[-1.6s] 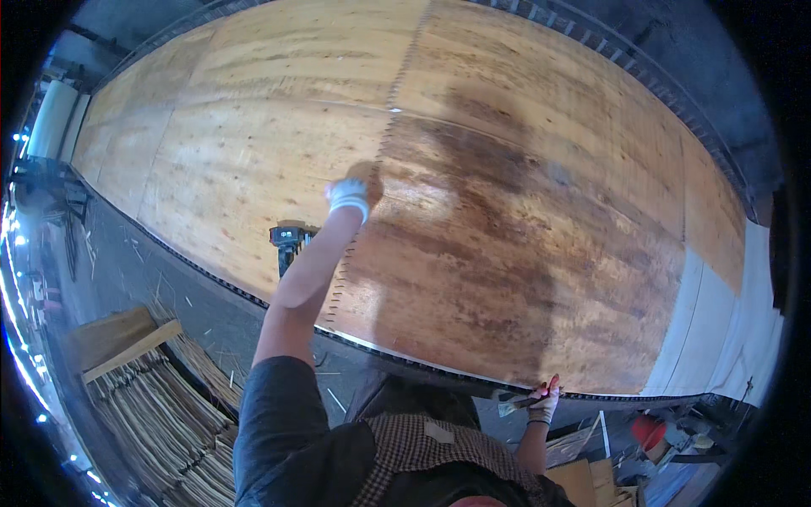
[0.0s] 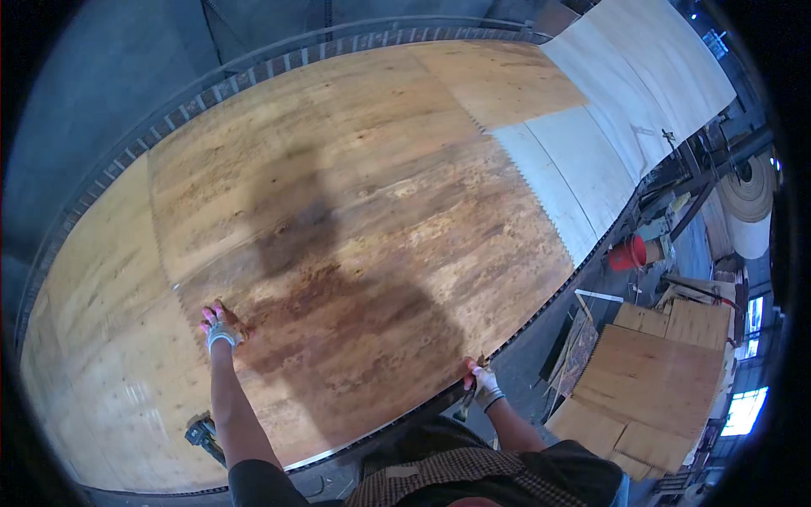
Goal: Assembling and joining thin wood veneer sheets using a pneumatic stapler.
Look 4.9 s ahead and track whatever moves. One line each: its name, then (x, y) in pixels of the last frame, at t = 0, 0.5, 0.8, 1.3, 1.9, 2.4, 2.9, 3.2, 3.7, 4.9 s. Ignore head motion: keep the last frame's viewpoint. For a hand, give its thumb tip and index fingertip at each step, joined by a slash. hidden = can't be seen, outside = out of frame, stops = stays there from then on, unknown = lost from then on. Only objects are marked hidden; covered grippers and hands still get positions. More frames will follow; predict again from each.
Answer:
large dark veneer sheet: (380, 285) (378, 296) (379, 290) (360, 282) (364, 285) (368, 274) (363, 275) (357, 263) (352, 270) (352, 270)
utility knife: (468, 397) (480, 398) (500, 386) (503, 369) (501, 372) (483, 406) (399, 390) (345, 375) (263, 342) (429, 294)
left hand: (243, 335)/(224, 310) (244, 343)/(213, 306) (253, 317)/(240, 304) (315, 391)/(276, 387) (296, 380)/(261, 372) (309, 457)/(279, 445) (296, 415)/(268, 397) (272, 378)/(253, 366) (280, 383)/(256, 381) (277, 389)/(257, 391)
right hand: (469, 363)/(468, 367) (469, 365)/(468, 368) (479, 348)/(477, 355) (479, 334)/(477, 341) (477, 332)/(473, 340) (441, 385)/(448, 386) (372, 419)/(365, 410) (264, 371)/(263, 360) (239, 376)/(238, 366) (429, 298)/(435, 286)

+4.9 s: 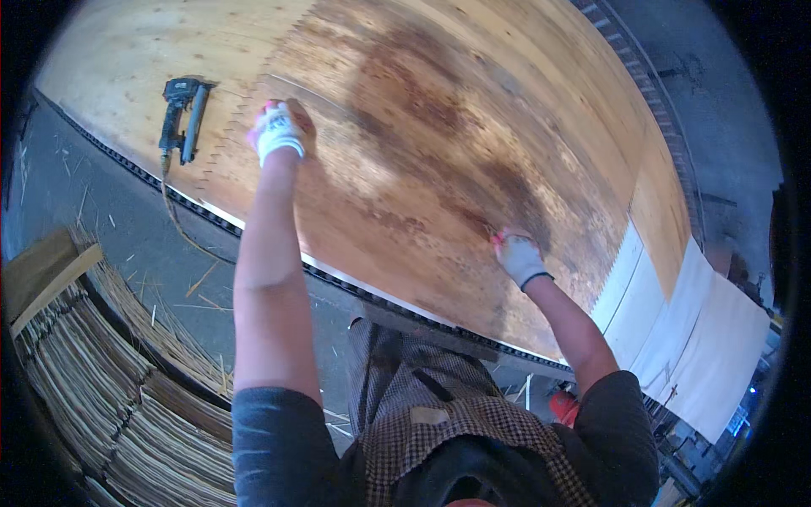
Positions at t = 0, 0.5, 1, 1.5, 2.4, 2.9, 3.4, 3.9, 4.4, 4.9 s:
smaller serrated veneer piece: hidden hidden hidden (334, 171) (344, 170) (377, 152) (647, 323) (663, 273) (665, 286) (541, 326)
utility knife: (494, 236) (483, 226) (450, 302) (445, 305) (472, 311) (465, 304) (520, 341) (572, 375) (621, 360) (539, 413)
left hand: (303, 128)/(286, 109) (425, 264)/(428, 213) (430, 254)/(432, 207) (377, 205)/(354, 171) (257, 149)/(277, 137) (418, 279)/(426, 213) (600, 372)/(630, 339) (649, 313)/(657, 272) (643, 259)/(640, 205) (528, 279)/(527, 241)
right hand: (493, 237)/(502, 237) (484, 231)/(486, 236) (448, 310)/(451, 315) (445, 311)/(446, 319) (468, 312)/(465, 321) (464, 310)/(476, 307) (461, 298)/(456, 291) (601, 344)/(599, 321) (648, 334)/(645, 323) (568, 385)/(563, 391)

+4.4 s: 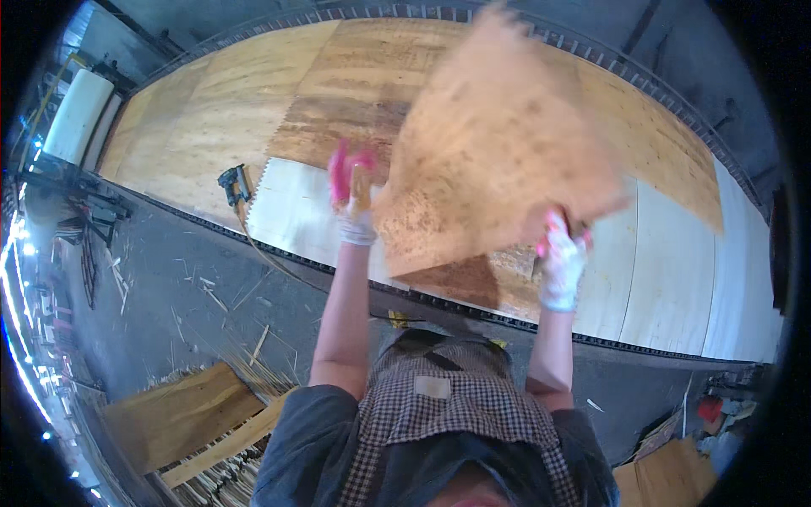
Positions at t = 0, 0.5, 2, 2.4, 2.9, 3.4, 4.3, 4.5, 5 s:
smaller serrated veneer piece: (494, 158) (497, 274) (246, 146) (336, 219) (324, 222) (320, 224) (325, 220) (344, 236) (328, 224)
utility knife: (537, 264) (544, 371) (460, 233) (443, 277) (437, 290) (432, 306) (433, 291) (426, 314) (437, 301)
left hand: (362, 168)/(353, 144) (484, 238)/(468, 208) (249, 186)/(249, 174) (326, 252)/(329, 250) (303, 248)/(307, 249) (242, 218)/(227, 213) (294, 236)/(283, 214) unknown
right hand: (555, 219)/(556, 210) (576, 333)/(572, 342) (489, 187)/(478, 189) (425, 254)/(433, 257) (422, 255)/(429, 258) (428, 269)/(431, 268) (436, 256)/(437, 259) (431, 275)/(431, 274) (435, 266)/(438, 269)

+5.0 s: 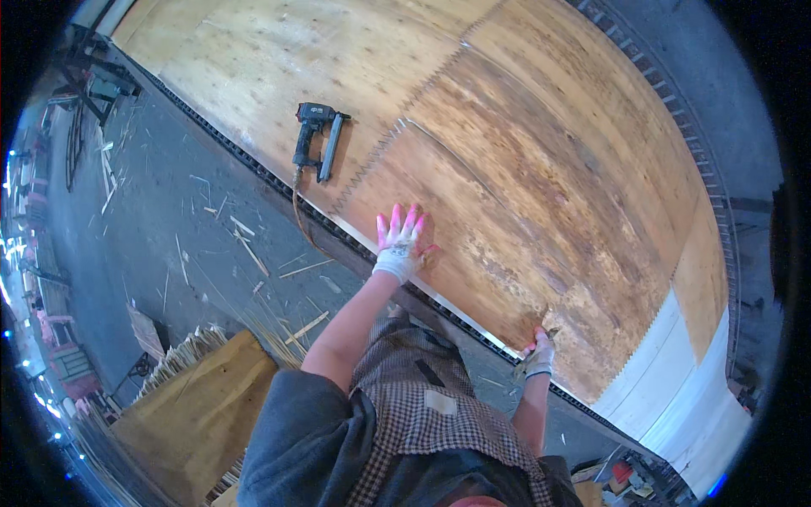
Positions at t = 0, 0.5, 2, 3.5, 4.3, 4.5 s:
smaller serrated veneer piece: (450, 234) (447, 239) (452, 230) (429, 207) stops
utility knife: (528, 359) (525, 356) (536, 354) (521, 323) (472, 195) (438, 126)
left hand: (437, 249)/(427, 214) (432, 251)/(423, 221) (426, 246)/(412, 217) (310, 199)/(303, 174) (319, 233)/(299, 218) (311, 223)/(306, 224)
right hand: (539, 328)/(538, 330) (533, 325)/(533, 327) (529, 318)/(536, 311) (500, 283)/(506, 287) (430, 140)/(452, 144) (425, 128)/(442, 122)

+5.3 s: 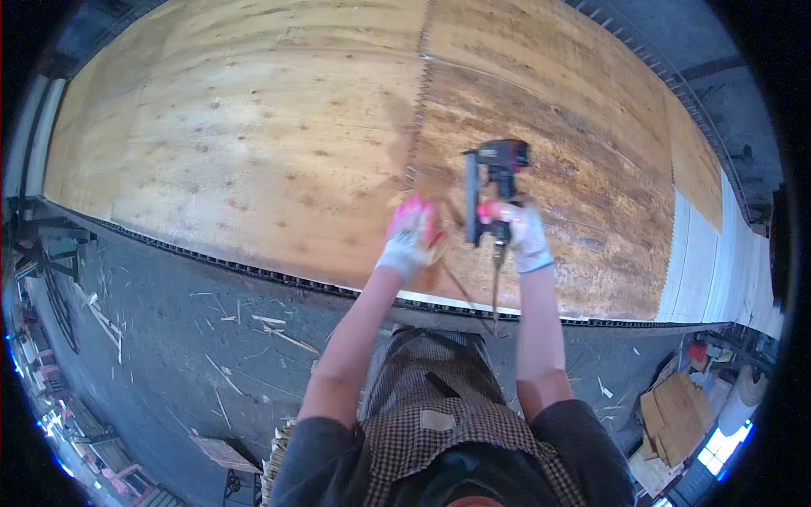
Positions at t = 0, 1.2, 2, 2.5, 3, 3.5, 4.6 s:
pneumatic stapler: (494, 184) (521, 184) (533, 285) (490, 267) (410, 270) (477, 293) (596, 332)
left hand: (444, 238)/(429, 204) (448, 147)/(466, 127) (433, 142)/(443, 122) (432, 332)/(443, 309) (386, 332)/(384, 309) (332, 256)/(328, 229) (442, 306)/(444, 277)
right hand: (494, 209)/(493, 205) (519, 195)/(520, 196) (530, 300)/(532, 291) (488, 283)/(495, 271) (421, 295)/(430, 275) (476, 318)/(484, 300) (591, 333)/(589, 333)

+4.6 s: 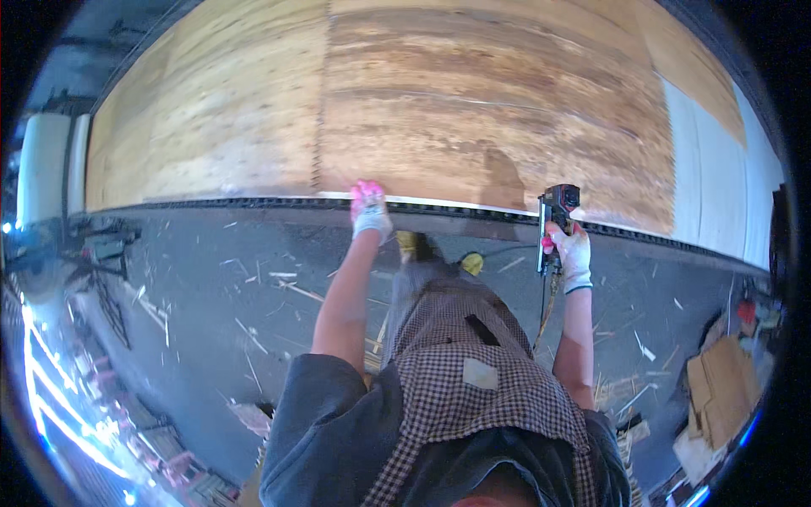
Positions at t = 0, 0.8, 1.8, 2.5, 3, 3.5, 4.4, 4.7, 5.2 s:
pneumatic stapler: (556, 222) (566, 149) (637, 149) stops
utility knife: hidden (618, 186) hidden hidden hidden hidden (536, 468) (508, 373) (425, 180)
long veneer strip: hidden hidden (460, 464) (484, 477) (501, 491) (602, 418) (468, 328) (324, 290) (264, 273)
thin veneer sliver: hidden hidden hidden hidden hidden hidden (564, 467) (545, 297) (378, 193)
left hand: (378, 212)/(376, 184) (301, 208)/(295, 176) (462, 234)/(465, 224) (519, 447)/(527, 442) (515, 505)/outside (598, 442)/(605, 439) (552, 405)/(549, 398) (426, 313)/(427, 290) (343, 220)/(338, 192)
right hand: (551, 224)/(553, 227) (561, 169)/(574, 147) (411, 401)/(404, 403) (474, 490)/(471, 490) (512, 498)/(511, 496) outside (559, 471)/(567, 465) (552, 342)/(564, 329) (384, 192)/(383, 188)

